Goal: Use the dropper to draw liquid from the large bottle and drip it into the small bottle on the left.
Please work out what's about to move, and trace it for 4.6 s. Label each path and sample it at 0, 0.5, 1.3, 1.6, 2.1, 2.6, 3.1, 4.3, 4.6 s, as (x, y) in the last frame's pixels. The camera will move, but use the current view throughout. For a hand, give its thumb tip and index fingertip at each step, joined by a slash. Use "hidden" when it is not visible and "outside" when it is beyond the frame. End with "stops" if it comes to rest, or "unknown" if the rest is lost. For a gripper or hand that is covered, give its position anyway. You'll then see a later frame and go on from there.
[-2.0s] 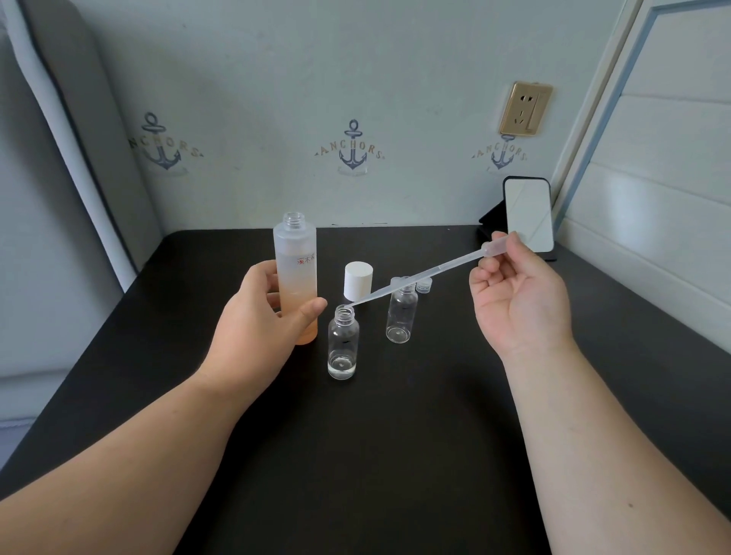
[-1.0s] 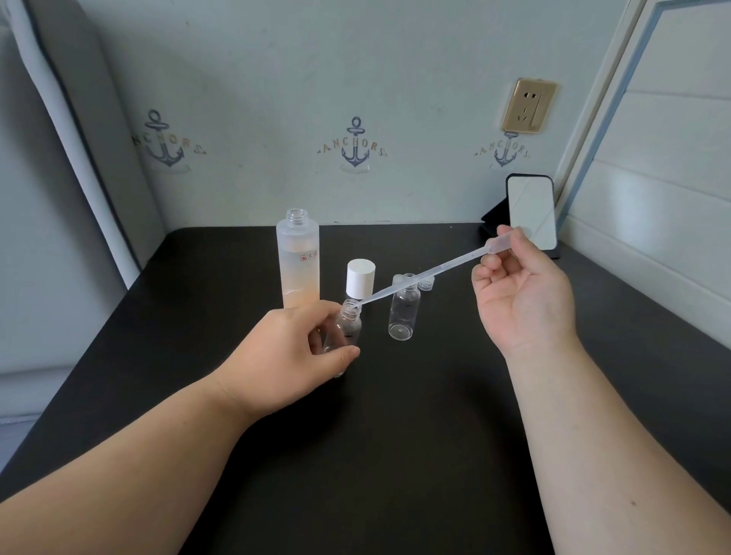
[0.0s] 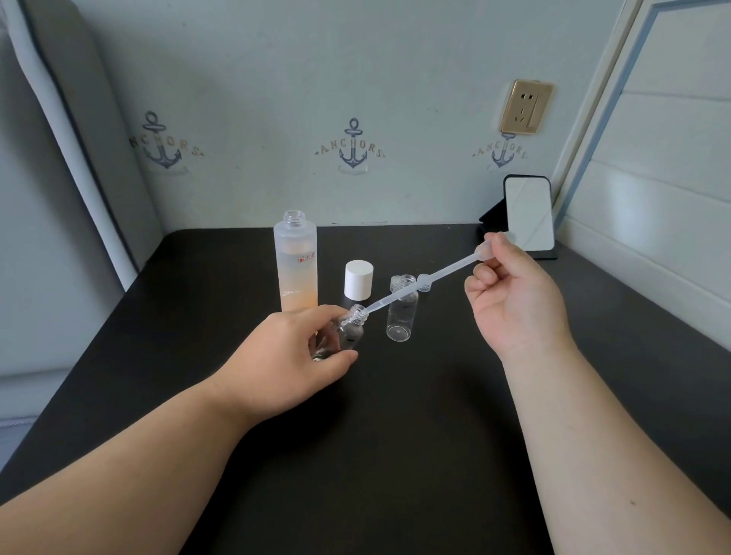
translucent plastic dropper: (429, 278) (430, 278) (434, 255) (429, 252) (425, 247) (432, 232) (438, 242) (401, 264) (422, 254)
large frosted orange bottle: (297, 277) (297, 277) (297, 277) (297, 277) (298, 278) (306, 278) (311, 282) (325, 294) (322, 290)
left hand: (353, 354)/(357, 324) (353, 355)/(358, 329) (345, 312)/(346, 314) (281, 273)/(273, 270) (310, 289)/(296, 266) (313, 296)/(315, 274) (310, 302)/(306, 273) (320, 311)/(321, 278) (319, 310)/(315, 276)
right hand: (487, 237)/(486, 241) (487, 239)/(490, 241) (499, 237)/(486, 238) (495, 237)/(484, 237) (493, 236)/(482, 234) (508, 230)/(497, 234) (507, 234)/(503, 229) (454, 247)/(446, 248) (478, 237)/(469, 242)

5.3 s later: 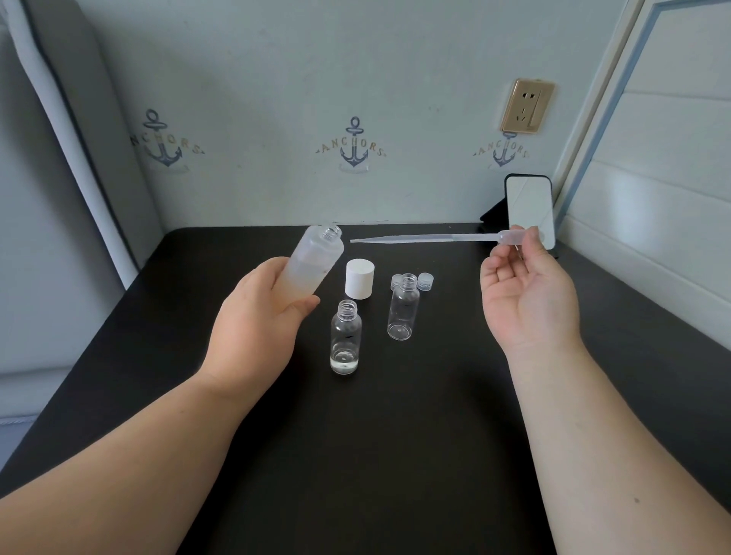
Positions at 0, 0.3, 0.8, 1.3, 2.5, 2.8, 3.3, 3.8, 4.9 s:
translucent plastic dropper: (443, 238) (442, 259) (441, 267) (443, 265) (433, 274) (433, 274) (447, 264) (446, 257) (433, 228)
left hand: (308, 294)/(302, 273) (307, 286)/(289, 265) (301, 274)/(276, 249) (360, 346)/(350, 330) (352, 344)/(358, 311) (354, 345)/(359, 313) (354, 342)/(357, 320) (357, 326)/(346, 304) (319, 301)/(308, 265)
right hand: (521, 231)/(509, 232) (507, 234)/(497, 233) (503, 235)/(493, 235) (507, 233)/(494, 232) (489, 237)/(492, 241) (488, 238)/(492, 240) (508, 231)/(499, 230) (514, 234)/(500, 233) (507, 230)/(494, 231)

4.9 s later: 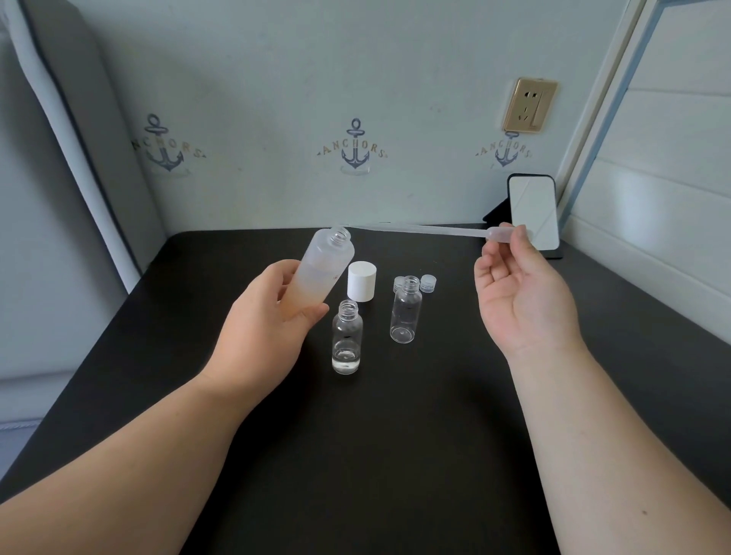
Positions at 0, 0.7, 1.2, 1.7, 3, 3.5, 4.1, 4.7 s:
translucent plastic dropper: (435, 230) (447, 241) (442, 249) (405, 265) (435, 249) (445, 236) (444, 263) (443, 268)
large frosted orange bottle: (312, 280) (313, 281) (321, 289) (327, 293) (318, 288) (302, 278) (292, 274) (293, 274)
left hand: (320, 304)/(309, 268) (314, 306)/(306, 277) (316, 313)/(311, 278) (319, 315)/(316, 278) (313, 311)/(306, 278) (311, 298)/(295, 270) (309, 290)/(280, 259) (343, 311)/(335, 304)
right hand: (511, 231)/(497, 232) (514, 231)/(509, 232) (494, 237)/(501, 237) (449, 253)/(455, 249) (496, 234)/(485, 231) (523, 232)/(509, 234) (506, 239)/(498, 238) (502, 239)/(493, 237)

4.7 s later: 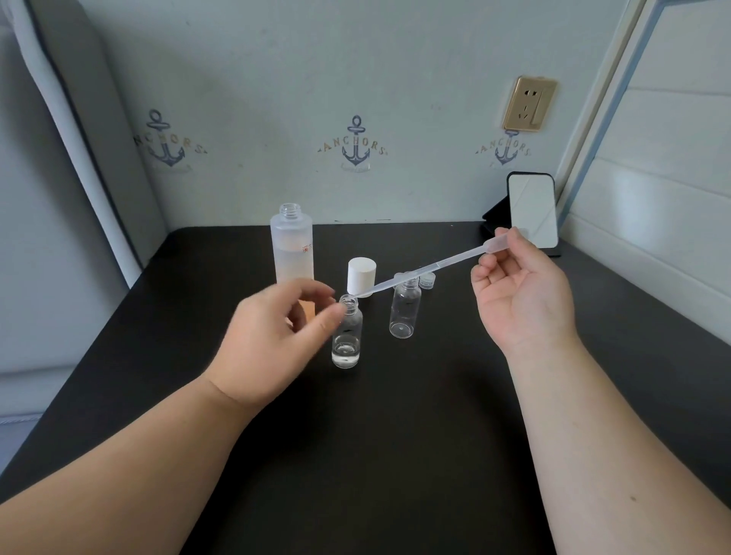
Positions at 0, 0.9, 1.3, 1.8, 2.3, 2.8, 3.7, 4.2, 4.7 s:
translucent plastic dropper: (442, 263) (438, 267) (437, 270) (439, 270) (447, 259) (439, 253) (431, 251) (427, 229) (443, 238)
large frosted orange bottle: (294, 268) (294, 268) (294, 268) (294, 268) (294, 268) (294, 268) (295, 269) (303, 273) (312, 276)
left hand: (343, 304)/(335, 297) (350, 340)/(358, 302) (351, 341)/(358, 299) (352, 340)/(358, 302) (357, 339)/(352, 312) (346, 311)/(340, 296) (312, 289)/(286, 257) (316, 295)/(305, 264) (308, 302)/(306, 267)

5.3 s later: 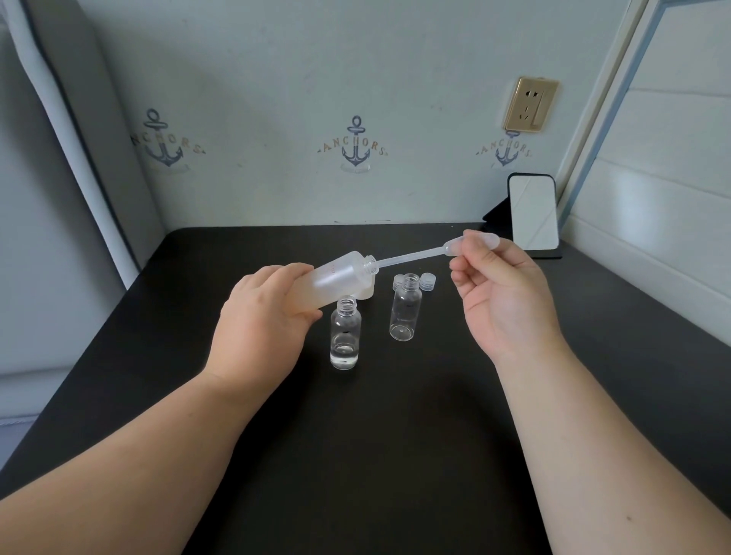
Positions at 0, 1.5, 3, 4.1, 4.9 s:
translucent plastic dropper: (416, 255) (442, 239) (442, 264) (434, 274) (435, 273)
large frosted orange bottle: (323, 286) (305, 276) (289, 268) stops
left hand: (312, 311)/(307, 269) (302, 300)/(295, 268) (336, 305)/(334, 301) (356, 345)/(362, 325) (353, 343)/(356, 324)
right hand: (463, 242)/(464, 239) (512, 231)/(498, 232) (503, 237)/(491, 235) (497, 236)/(490, 236) (492, 239)/(491, 237)

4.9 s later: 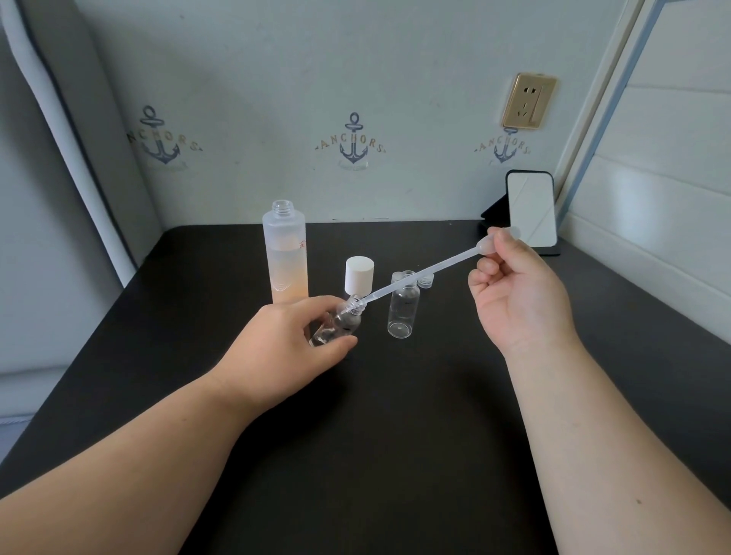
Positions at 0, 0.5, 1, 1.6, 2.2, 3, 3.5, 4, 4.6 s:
translucent plastic dropper: (433, 270) (434, 271) (446, 257) (431, 247) (422, 226) (444, 243) (411, 258) (391, 264) (427, 245)
large frosted orange bottle: (287, 266) (287, 266) (287, 266) (287, 266) (302, 272) (316, 282) (325, 288) (327, 287) (318, 283)
left hand: (351, 340)/(353, 321) (350, 340)/(354, 318) (354, 342)/(337, 333) (286, 269)/(246, 238) (313, 293)/(307, 270) (308, 308)/(308, 268) (313, 309)/(311, 266) (314, 309)/(313, 266) (308, 308)/(302, 263)
right hand: (490, 236)/(488, 234) (489, 237)/(490, 234) (510, 232)/(499, 229) (500, 233)/(488, 230) (504, 228)/(492, 225) (501, 231)/(503, 228) (459, 240)/(461, 238) (437, 251)/(429, 250) (489, 232)/(478, 231)

